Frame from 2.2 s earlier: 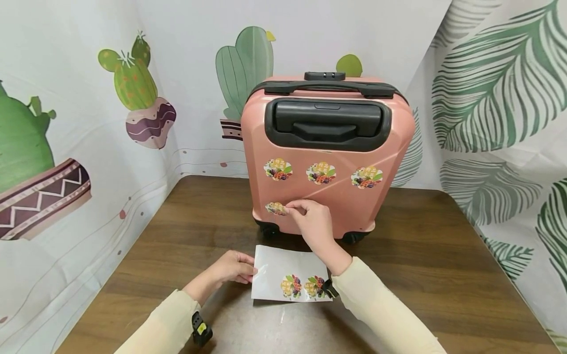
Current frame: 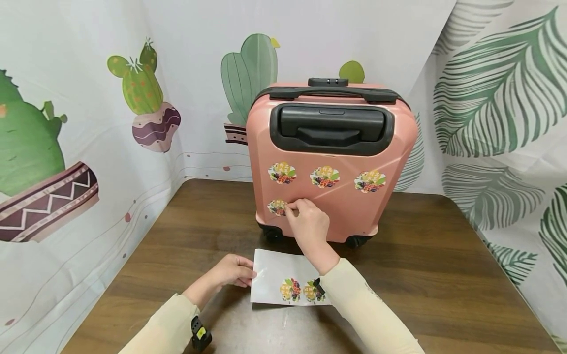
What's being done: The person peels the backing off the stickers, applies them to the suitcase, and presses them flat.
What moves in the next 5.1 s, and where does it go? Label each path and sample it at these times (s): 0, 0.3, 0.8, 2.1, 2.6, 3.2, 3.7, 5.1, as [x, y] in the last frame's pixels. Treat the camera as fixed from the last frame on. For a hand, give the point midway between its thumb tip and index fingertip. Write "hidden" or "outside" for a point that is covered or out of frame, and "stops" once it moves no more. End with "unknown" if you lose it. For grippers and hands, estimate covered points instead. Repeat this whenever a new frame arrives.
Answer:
right hand: [289, 206] [289, 207] [281, 216] [288, 220] [293, 228] [302, 247] [308, 255] [302, 283]

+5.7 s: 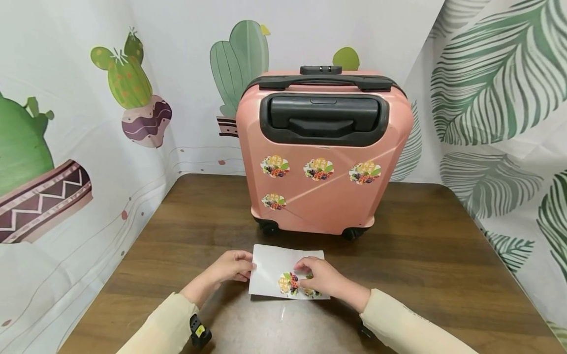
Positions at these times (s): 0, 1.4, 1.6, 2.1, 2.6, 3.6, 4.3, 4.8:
white sticker backing sheet: [288, 272] [291, 271] [292, 270] [292, 268] [293, 275] [294, 282] [291, 281] [291, 277]
fruit sticker: [311, 287] [312, 289] [312, 289] [314, 288] [317, 291] [312, 306] [313, 302] [314, 293]
left hand: [258, 267] [286, 288] [288, 290] [286, 289] [285, 289] [284, 288] [282, 287] [279, 287]
right hand: [297, 280] [296, 280] [296, 280] [294, 277] [286, 278] stops

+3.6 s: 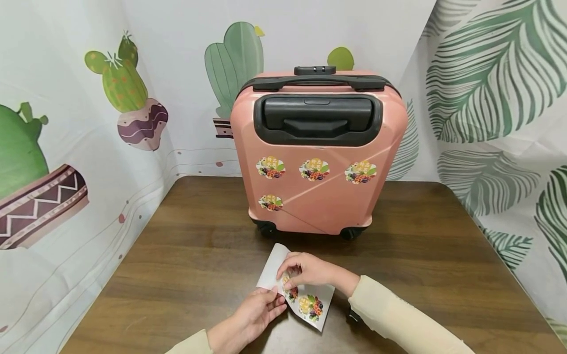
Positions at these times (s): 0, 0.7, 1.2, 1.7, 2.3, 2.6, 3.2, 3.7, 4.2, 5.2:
fruit sticker: [310, 307] [312, 303] [313, 294] [317, 299] [319, 297] [319, 295] [320, 294] [320, 292] [318, 290] [313, 292]
left hand: [282, 290] [280, 288] [277, 288] [284, 289] [285, 287] [284, 286] [285, 287] [286, 285] [287, 284] [264, 258]
right hand: [282, 285] [282, 284] [282, 282] [283, 284] [285, 283] [286, 281] [287, 279] [287, 278] [289, 276] [291, 271]

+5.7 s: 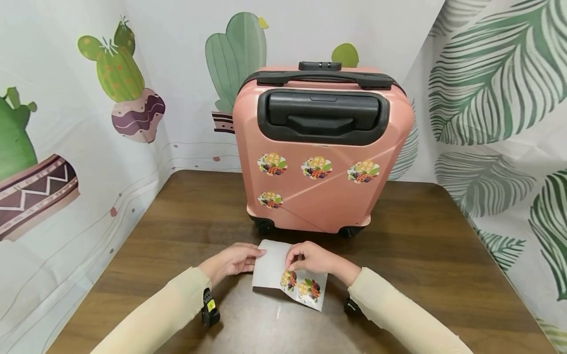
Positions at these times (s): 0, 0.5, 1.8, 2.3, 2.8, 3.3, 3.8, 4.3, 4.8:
white sticker backing sheet: [288, 271] [287, 268] [288, 263] [287, 260] [288, 260] [288, 263] [291, 266] stops
fruit sticker: [289, 280] [289, 278] [299, 277] [303, 276] [308, 272] [311, 269] [310, 246] [308, 228] [310, 215]
fruit sticker: [309, 289] [308, 283] [312, 278] [314, 275] [315, 274] [313, 276] [314, 279] stops
right hand: [289, 271] [294, 270] [307, 270] [312, 271] [316, 268] [317, 262] [321, 241] [321, 225] [324, 214]

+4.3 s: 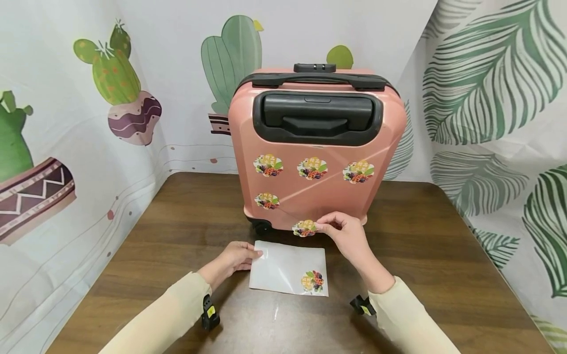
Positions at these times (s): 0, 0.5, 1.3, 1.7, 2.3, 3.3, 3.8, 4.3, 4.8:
fruit sticker: [305, 228] [307, 216] [306, 207] stops
right hand: [318, 225] [320, 215] [318, 207] [316, 206] [316, 203] [316, 202] [316, 202] [316, 202] [315, 207]

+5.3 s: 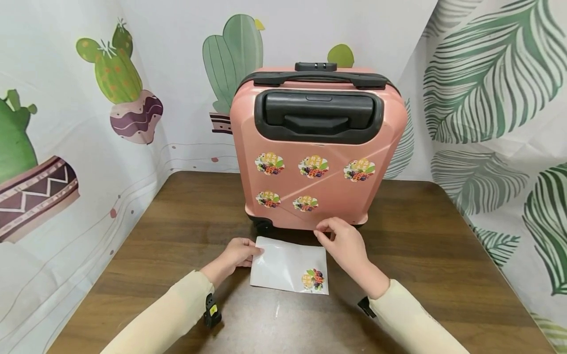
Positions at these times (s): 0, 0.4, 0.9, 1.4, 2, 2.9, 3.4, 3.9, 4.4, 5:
white sticker backing sheet: [290, 265] [288, 266] [286, 266] [286, 268] [286, 269] [288, 271] [287, 272] [286, 276] [285, 283] [283, 282]
left hand: [262, 253] [261, 253] [260, 254] [259, 255] [264, 246] [300, 256] [296, 261] [296, 267] stops
right hand: [317, 233] [317, 259] [316, 274] [314, 279] [313, 281] [312, 282] [311, 281] [307, 277] [303, 281] [301, 281]

